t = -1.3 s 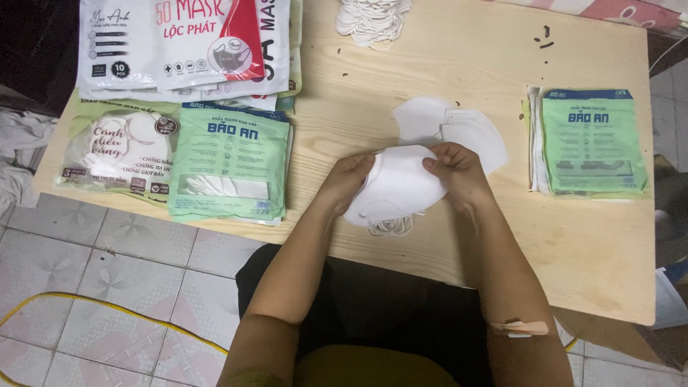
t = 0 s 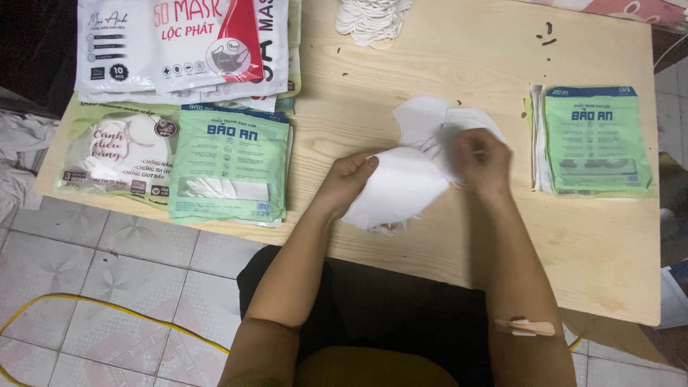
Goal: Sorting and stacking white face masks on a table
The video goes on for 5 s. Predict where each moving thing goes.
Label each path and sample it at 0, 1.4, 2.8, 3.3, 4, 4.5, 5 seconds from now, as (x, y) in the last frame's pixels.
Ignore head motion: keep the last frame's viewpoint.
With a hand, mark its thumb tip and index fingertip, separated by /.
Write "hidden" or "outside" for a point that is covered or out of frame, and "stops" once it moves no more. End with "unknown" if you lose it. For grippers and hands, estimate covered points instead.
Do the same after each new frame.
stack of white face masks: (391, 189) (387, 193) (386, 197) (379, 199) (391, 192) (387, 194) (384, 199)
white face mask: (475, 129) (468, 150) (395, 192) hidden hidden hidden hidden
white face mask: hidden hidden hidden (424, 170) (462, 141) (459, 143) (430, 168)
left hand: (377, 158)/(387, 156) (373, 159)/(381, 160) (372, 155)/(381, 155) (373, 156)/(381, 157) (378, 160)/(384, 159) (374, 174)/(371, 147) (377, 153)/(381, 160)
right hand: (460, 140)/(459, 134) (498, 136)/(504, 129) (416, 167)/(418, 157) (453, 152)/(456, 146) (481, 140)/(496, 129) (480, 145)/(492, 140) (453, 151)/(455, 144)

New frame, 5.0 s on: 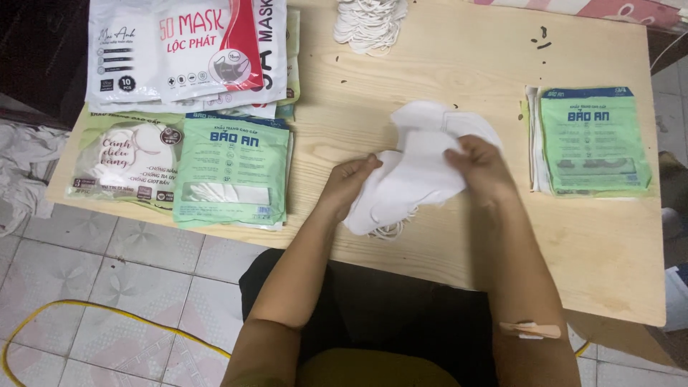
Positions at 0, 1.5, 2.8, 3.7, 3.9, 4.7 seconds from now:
white face mask: (471, 129) (488, 130) (418, 171) (392, 188) (391, 188) (386, 190)
white face mask: hidden (451, 141) (451, 141) (456, 141) (456, 142) (471, 129)
left hand: (374, 156)/(379, 163) (364, 167)/(364, 162) (367, 163)/(375, 158) (373, 166)/(381, 163) stops
right hand: (448, 153)/(450, 146) (515, 126)/(534, 117) (443, 150)/(441, 148) (471, 143)/(502, 128) (468, 147)/(500, 127) (495, 128)/(509, 121)

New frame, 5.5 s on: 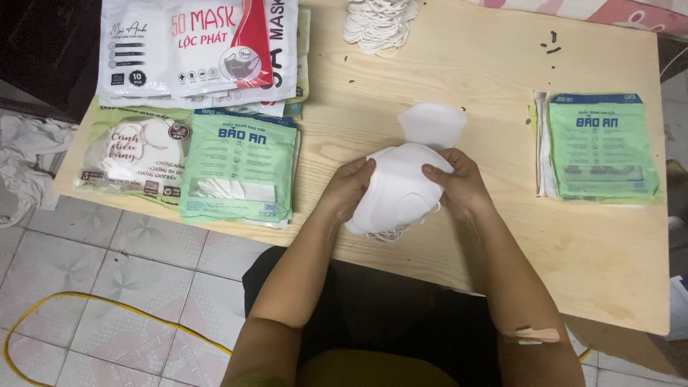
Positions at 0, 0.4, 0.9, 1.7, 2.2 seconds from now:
white face mask: (402, 185) (399, 182) (403, 179) (389, 193) (392, 195)
white face mask: (432, 126) (432, 126) (432, 126) (442, 132) (462, 160)
left hand: (374, 160)/(385, 160) (375, 161)/(385, 160) (376, 159)/(385, 159) (369, 178)/(371, 150) (375, 181)/(390, 176)
right hand: (418, 167)/(429, 157) (424, 159)/(427, 158) (433, 156)/(435, 155) (423, 163)/(427, 151) (467, 152)/(483, 150)

